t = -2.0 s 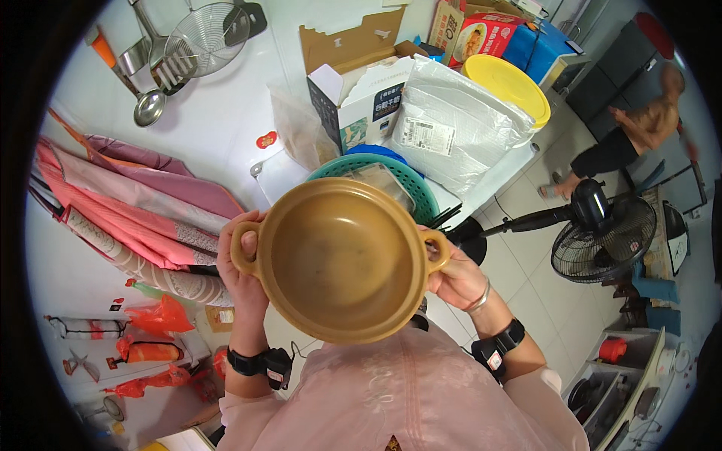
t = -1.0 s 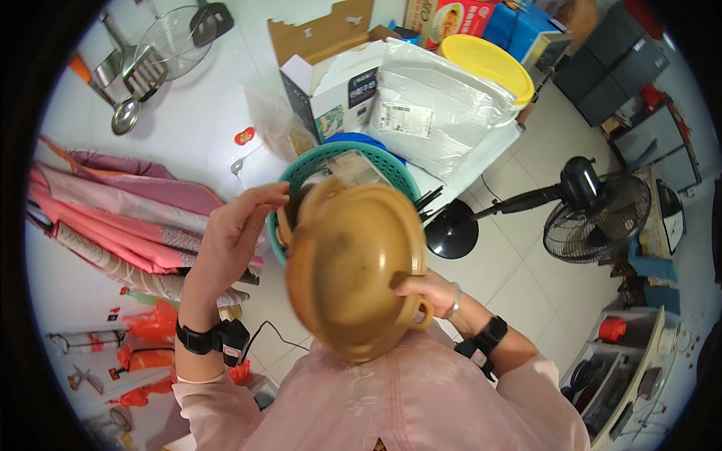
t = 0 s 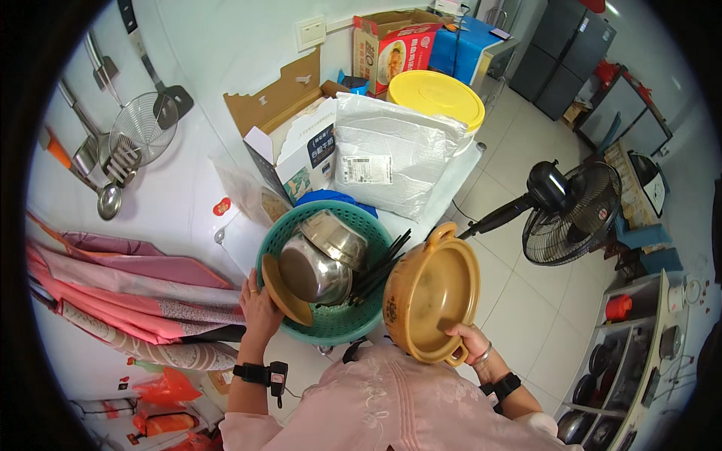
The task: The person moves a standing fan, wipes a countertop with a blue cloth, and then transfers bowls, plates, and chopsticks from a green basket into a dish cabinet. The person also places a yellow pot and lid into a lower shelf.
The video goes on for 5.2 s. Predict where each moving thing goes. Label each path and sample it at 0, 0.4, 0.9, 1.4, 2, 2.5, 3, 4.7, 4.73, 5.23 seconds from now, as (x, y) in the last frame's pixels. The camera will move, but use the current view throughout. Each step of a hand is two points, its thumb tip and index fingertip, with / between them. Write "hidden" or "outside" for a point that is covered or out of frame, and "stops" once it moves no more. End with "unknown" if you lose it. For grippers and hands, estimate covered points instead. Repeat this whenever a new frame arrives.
yellow clay pot: (432, 297) (421, 294) (449, 310) (514, 321) (536, 349) (526, 389) outside outside outside outside
yellow pot lid: (285, 291) (283, 292) (261, 293) (365, 314) (471, 309) (473, 311) (545, 386) outside outside outside
left hand: (282, 304)/(272, 281) (282, 309)/(272, 292) (266, 314)/(256, 301) (376, 340)/(364, 317) (477, 330)/(476, 312) (466, 328)/(473, 317) (536, 397)/(537, 389) outside outside outside
right hand: (450, 329)/(443, 328) (438, 327)/(434, 324) (464, 339)/(460, 337) (518, 348)/(513, 347) (530, 377)/(525, 373) (507, 416)/(502, 413) outside outside outside outside

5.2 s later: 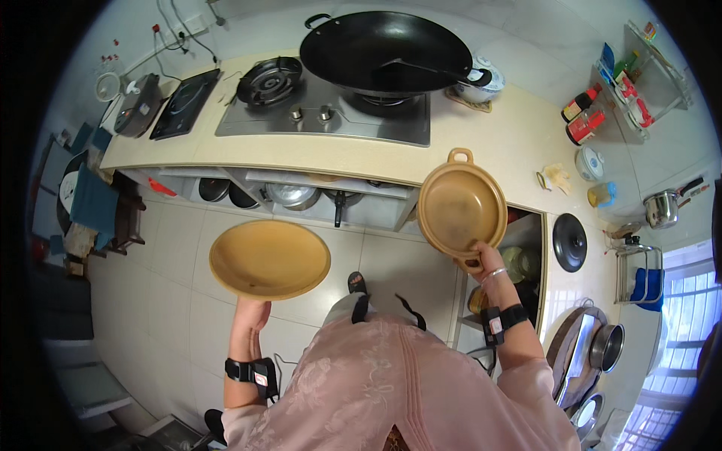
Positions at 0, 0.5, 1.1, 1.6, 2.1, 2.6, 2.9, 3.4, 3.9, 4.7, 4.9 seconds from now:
yellow clay pot: (463, 210) (465, 172) (466, 160) (466, 162) (466, 162) (466, 162) (466, 162) (466, 161) (468, 162) (405, 271) (385, 269)
yellow pot lid: (270, 259) (357, 202) (426, 169) (496, 135) (489, 149) (476, 152) (475, 152) (476, 152) (471, 157) (407, 269) (386, 267)
left hand: (273, 280)/(269, 262) (358, 220)/(353, 208) (431, 190)/(421, 180) (477, 150)/(465, 140) (491, 146)/(481, 131) (481, 155)/(471, 139) (480, 157)/(471, 139) (482, 158)/(473, 141) (425, 165)/(416, 152) (319, 320)/(315, 316) (340, 356)/(333, 348)
right hand: (473, 245)/(466, 242) (482, 200)/(478, 201) (484, 182)/(480, 185) (515, 159)/(502, 147) (508, 154)/(497, 149) (504, 187)/(502, 193) (499, 189)/(492, 196) (494, 196)/(482, 194) (495, 199)/(481, 194) (444, 305)/(429, 299) (416, 300)/(405, 296)

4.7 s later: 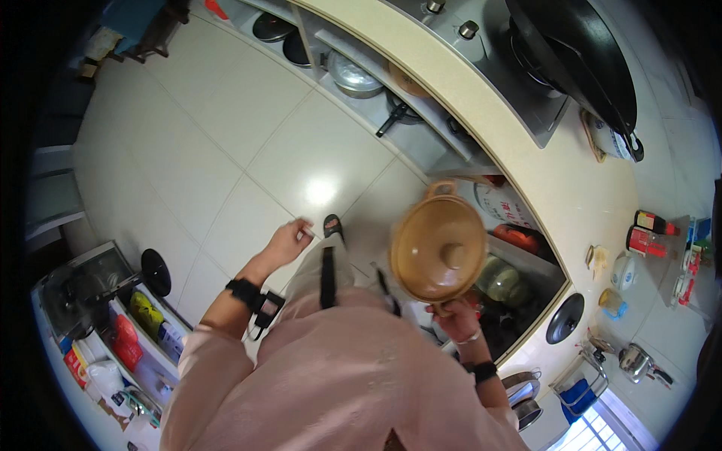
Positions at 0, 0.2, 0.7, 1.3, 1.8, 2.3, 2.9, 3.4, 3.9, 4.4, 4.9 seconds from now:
yellow clay pot: (437, 249) (412, 224) (411, 170) (419, 149) (427, 144) stops
yellow pot lid: (441, 249) (415, 224) (413, 168) (423, 146) (432, 142) stops
left hand: (311, 237)/(309, 227) (310, 279)/(306, 264) (331, 281)/(320, 259) (333, 265)/(324, 243) (332, 264)/(322, 240) (335, 266)/(323, 244) (342, 300)/(334, 287) (308, 344)/(320, 341) (233, 337)/(240, 333) (180, 300)/(185, 300) (161, 287)/(169, 287)
right hand: (448, 306)/(436, 287) (420, 274)/(411, 261) (410, 200)/(404, 193) (418, 171)/(415, 164) (426, 164)/(424, 157) (433, 155)/(431, 150) (398, 250)/(390, 245) (392, 247)/(385, 233) (197, 254)/(199, 242) (133, 201)/(139, 196) (81, 229)/(84, 229)

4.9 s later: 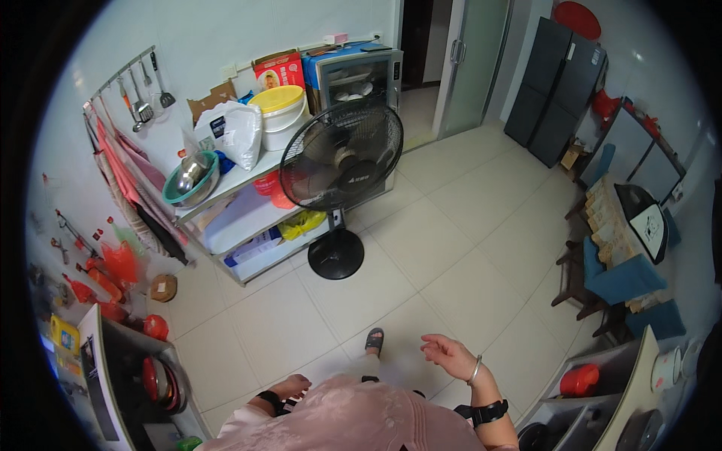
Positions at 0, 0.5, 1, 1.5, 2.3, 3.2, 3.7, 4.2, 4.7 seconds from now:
black standing fan: (342, 158) (342, 158) (342, 158) (342, 158) (346, 164) (318, 194) (304, 191) (305, 197) (283, 204)
left hand: (311, 386)/(309, 385) (341, 269)/(338, 268) (377, 267)/(374, 270) (350, 245)/(339, 250) (355, 140)/(325, 166) (292, 176)/(272, 189) (282, 226)/(271, 237) (426, 286)/(427, 296) (413, 262)/(411, 272)
right hand: (427, 354)/(423, 342) (489, 275)/(484, 272) (483, 191)/(476, 193) (436, 153)/(430, 155) (339, 170)/(325, 172) (318, 209)/(309, 209) (325, 200)/(313, 193) (325, 197)/(321, 199) (310, 212)/(301, 208)

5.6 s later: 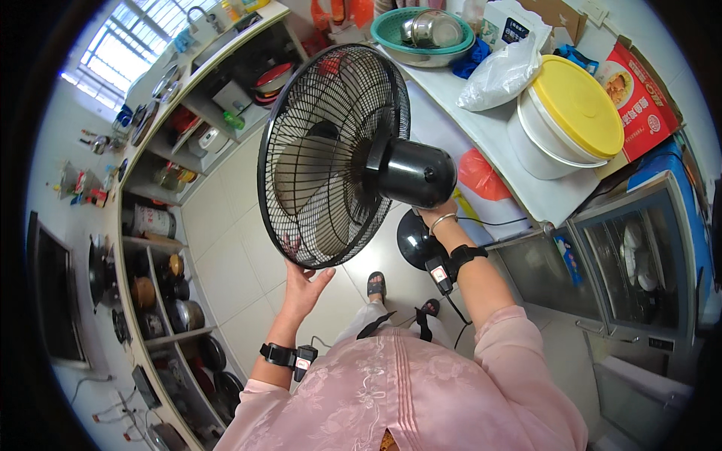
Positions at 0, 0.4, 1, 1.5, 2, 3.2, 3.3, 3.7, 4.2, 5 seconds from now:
black standing fan: (350, 161) (344, 146) (350, 146) (356, 161) stops
green plastic basket: (422, 34) (422, 34) (422, 34) (422, 34) (422, 34) (422, 34) (422, 34) (422, 34) (424, 36) (361, 43)
steel bowl: (420, 30) (420, 30) (420, 30) (420, 30) (420, 30) (420, 30) (420, 30) (420, 30) (425, 34) (367, 43)
steel bowl: (443, 30) (443, 30) (443, 30) (443, 30) (443, 30) (443, 30) (443, 30) (443, 30) (442, 36) (373, 37)
bunch of black chopsticks: hidden hidden hidden hidden hidden (413, 46) (413, 46) (413, 46) (418, 55) (339, 59)
large steel basin: (417, 56) (417, 56) (417, 56) (417, 56) (417, 56) (417, 56) (417, 56) (417, 56) (403, 60) (379, 68)
left hand: (331, 269)/(299, 241) (318, 250)/(292, 207) (295, 245)/(285, 211) (277, 250)/(271, 233) (67, 298)/(82, 307) (213, 234)/(213, 238) (211, 215)/(210, 217) (238, 78)/(241, 81) (301, 58)/(304, 61) (357, 36)/(368, 47)
right hand: (412, 198)/(424, 184) (410, 192)/(424, 170) (406, 205)/(420, 194) (439, 322)/(442, 319) (302, 277)/(310, 272) (278, 97)/(283, 102) (292, 84)/(297, 89) (354, 55)/(366, 65) (406, 59)/(408, 68) (318, 82)/(327, 86)

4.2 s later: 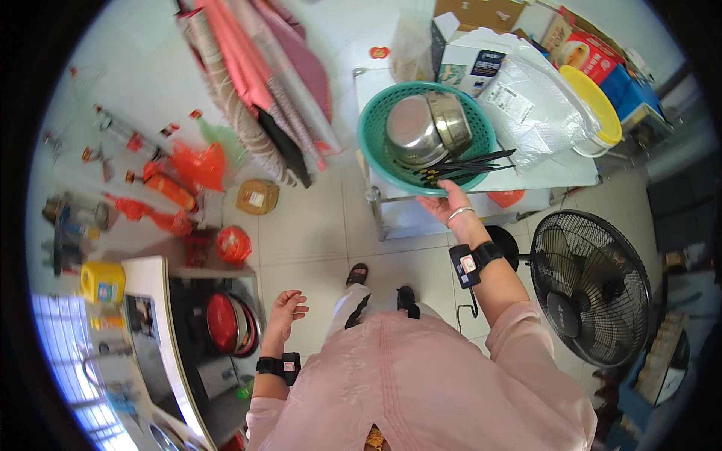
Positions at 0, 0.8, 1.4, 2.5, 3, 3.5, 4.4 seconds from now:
green plastic basket: (426, 138) (431, 219) (448, 425) (576, 427) (620, 375) (650, 327) (669, 244)
steel bowl: (414, 132) (418, 208) (447, 413) (579, 420) (622, 369) (650, 321) (668, 238)
steel bowl: (449, 122) (458, 201) (473, 434) (591, 434) (635, 376) (662, 325) (679, 239)
bunch of black chopsticks: (467, 167) (477, 263) outside outside (614, 399) (648, 350) (673, 264)
large steel basin: (428, 181) (431, 217) (449, 396) hidden hidden hidden hidden
left hand: (297, 296)/(299, 294) (364, 210)/(377, 206) (412, 386)/(423, 377) (565, 387)/(552, 383) (572, 351)/(557, 348) (611, 295)/(602, 292) (630, 201)/(620, 198)
right hand: (438, 178)/(433, 183) (428, 299)/(428, 289) (406, 447)/(411, 439) outside/(538, 450) (594, 408)/(594, 402) (633, 361)/(632, 356) (665, 279)/(663, 274)

